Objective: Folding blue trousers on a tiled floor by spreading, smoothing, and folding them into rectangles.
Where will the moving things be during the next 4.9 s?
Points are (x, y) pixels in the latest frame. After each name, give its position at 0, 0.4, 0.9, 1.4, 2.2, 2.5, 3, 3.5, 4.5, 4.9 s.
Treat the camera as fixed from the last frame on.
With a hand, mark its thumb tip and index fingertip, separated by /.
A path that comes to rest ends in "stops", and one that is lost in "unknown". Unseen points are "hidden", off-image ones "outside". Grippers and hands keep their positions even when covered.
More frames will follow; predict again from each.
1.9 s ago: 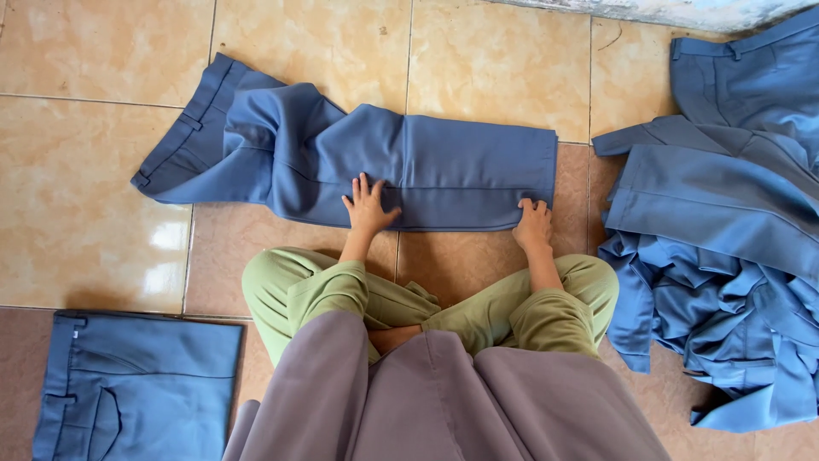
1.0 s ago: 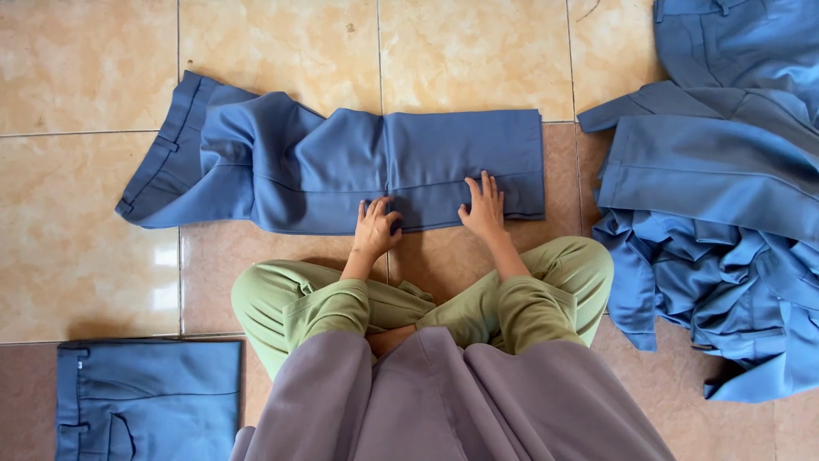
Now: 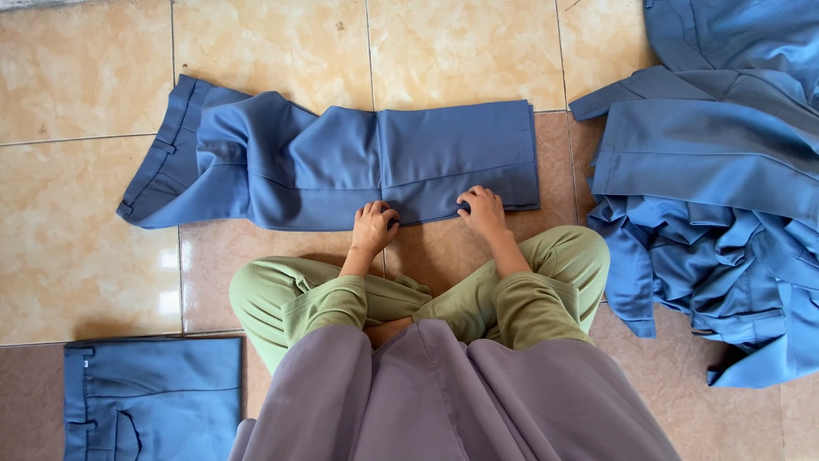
blue trousers: (333, 161) (332, 162) (333, 164) (330, 162) (330, 165) (335, 173) (328, 173) (324, 168) (361, 178) (328, 177)
left hand: (396, 227)/(394, 220) (399, 225)/(394, 219) (375, 206)/(339, 168) (376, 202)/(332, 164) (385, 210)/(342, 171) (387, 216)/(344, 176) unknown
right hand: (461, 213)/(461, 203) (465, 212)/(470, 210) (458, 189)/(479, 165) (456, 183)/(476, 159) (429, 182)/(449, 156) (388, 197)/(389, 169) (495, 156)/(513, 137) (513, 174)/(530, 170) (576, 160)/(559, 151) (447, 187)/(452, 158)

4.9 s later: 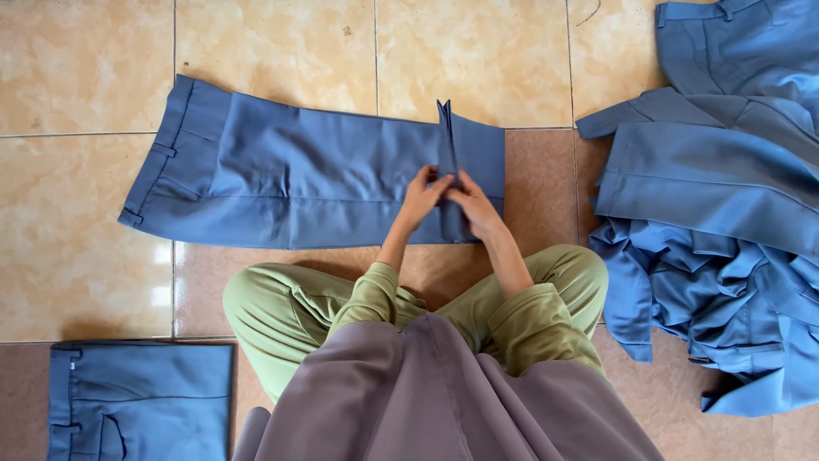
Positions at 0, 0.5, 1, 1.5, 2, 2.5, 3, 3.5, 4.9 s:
blue trousers: (326, 177) (318, 175) (298, 169) (313, 167) (348, 174) (344, 173) (342, 175) (340, 174) (363, 170)
left hand: (443, 175)/(440, 169) (384, 191)/(373, 177) (329, 195)/(304, 187) (341, 198)/(327, 189) (368, 198)/(363, 187) (353, 196)/(346, 185) (396, 203)/(378, 172) (397, 206)/(378, 172) (379, 209)/(363, 184)
right hand: (447, 192)/(452, 164) (408, 215)/(407, 198) (445, 197)/(456, 195) (463, 185)/(473, 179) (495, 183)/(516, 171) (464, 188)/(486, 167) (401, 200)/(402, 174) (480, 163)/(497, 140) (512, 156)/(524, 160)

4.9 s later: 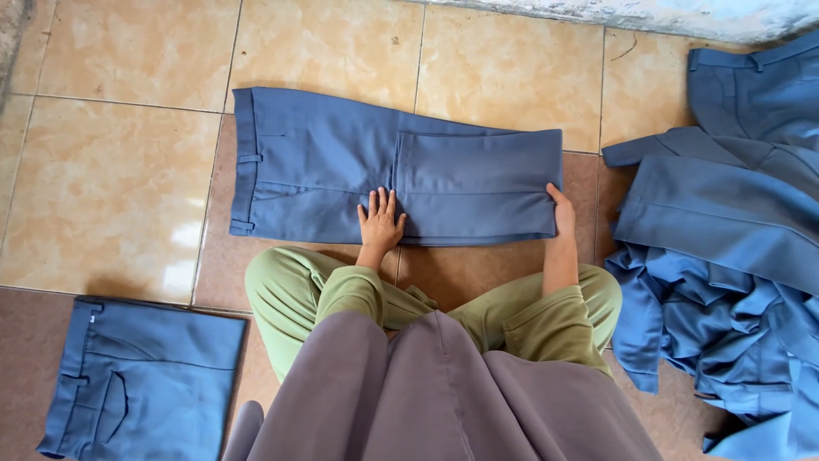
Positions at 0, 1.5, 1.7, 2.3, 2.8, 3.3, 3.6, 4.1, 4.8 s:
blue trousers: (394, 177) (414, 181) (415, 181) (444, 188) (440, 188) (444, 187) (493, 135) (462, 162) (451, 184)
left hand: (406, 216)/(393, 190) (342, 184)/(336, 171) (343, 191)/(333, 181) (406, 201)/(383, 171) (415, 203)/(398, 176) (413, 196)/(398, 172) (391, 183)/(388, 174) (375, 181)/(373, 174) (433, 202)/(426, 172)
right hand: (544, 181)/(554, 187) (437, 208)/(445, 191) (468, 206)/(490, 198) (496, 212)/(526, 200) (443, 207)/(452, 181) (486, 192)/(513, 181) (521, 133)/(536, 120) (449, 222)/(442, 211) (445, 200)/(462, 177)

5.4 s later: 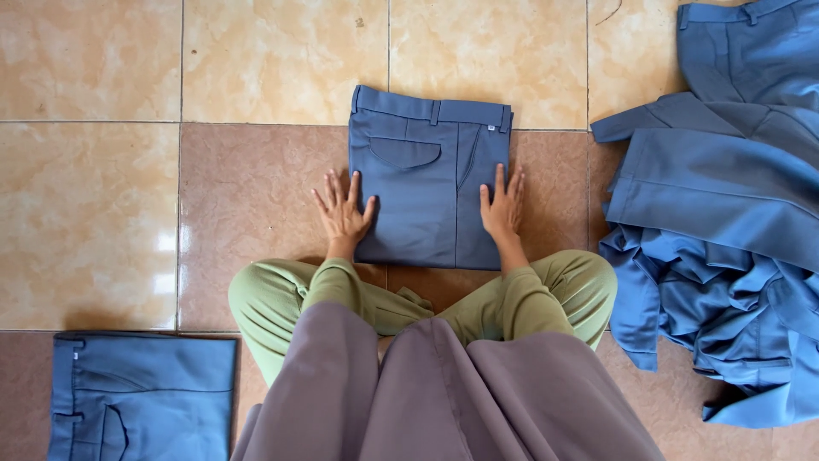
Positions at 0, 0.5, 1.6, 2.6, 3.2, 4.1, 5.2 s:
blue trousers: (429, 179) (434, 177) (294, 187) (155, 422) (192, 413) (130, 433) (135, 449)
left hand: (372, 197)/(352, 171) (396, 181)/(375, 181) (208, 187)/(204, 189) outside outside/(210, 454) outside (170, 434)/outside
right hand: (481, 187)/(504, 165) (489, 185)/(502, 185) (361, 112)/(360, 99) (200, 353)/(199, 328) (242, 341)/(238, 323) (143, 362)/(140, 344) (183, 396)/(156, 375)

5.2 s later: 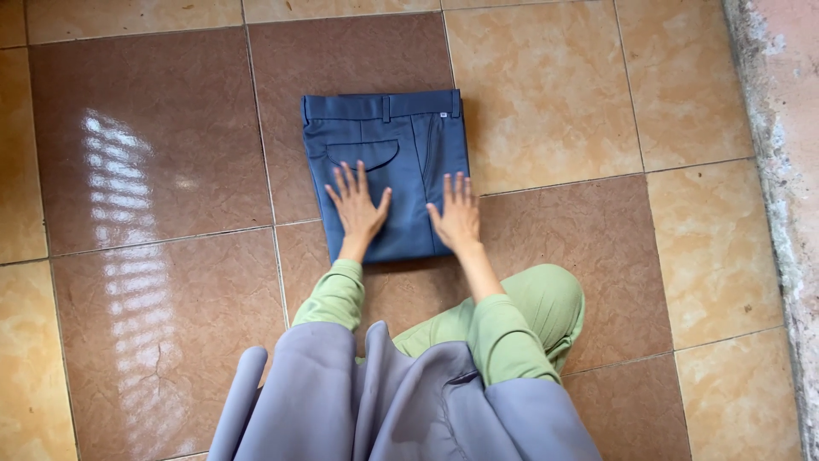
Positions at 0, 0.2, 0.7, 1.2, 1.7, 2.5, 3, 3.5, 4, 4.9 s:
blue trousers: (388, 174) (390, 177) (393, 179) (473, 193) stops
left hand: (387, 191)/(358, 163) (399, 199)/(377, 174) (404, 200)/(380, 175) (542, 182)/(538, 148) (663, 290)/(672, 259) (696, 450)/(713, 425) outside outside outside outside
right hand: (430, 205)/(448, 177) (408, 217)/(419, 188) (413, 216)/(424, 187) (547, 195)/(569, 173) (662, 306)/(693, 301) outside outside outside outside outside

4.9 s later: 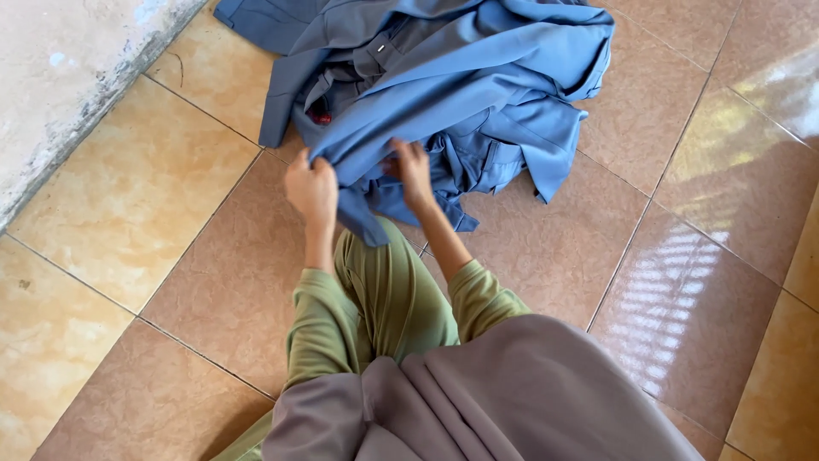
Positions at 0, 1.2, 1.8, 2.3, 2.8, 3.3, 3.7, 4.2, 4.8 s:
blue trousers: (416, 102) (324, 168) (240, 208) (179, 284) (190, 354) (188, 348) (193, 354) (199, 364) (201, 364)
left hand: (319, 167)/(317, 152) (307, 208)/(315, 204) (227, 259)/(229, 300) (74, 412)/(84, 396) (85, 447)/(114, 403) (140, 414)/(112, 414) (129, 431)/(116, 415) (97, 436)/(118, 413) (81, 448)/(99, 422)
right hand: (394, 141)/(390, 147) (423, 151)/(372, 164) (299, 206)/(275, 206) (206, 333)/(179, 312) (186, 415)/(133, 346) (181, 368)/(140, 298) (173, 373)/(149, 325) (172, 379)/(131, 353) (158, 329)/(144, 325)

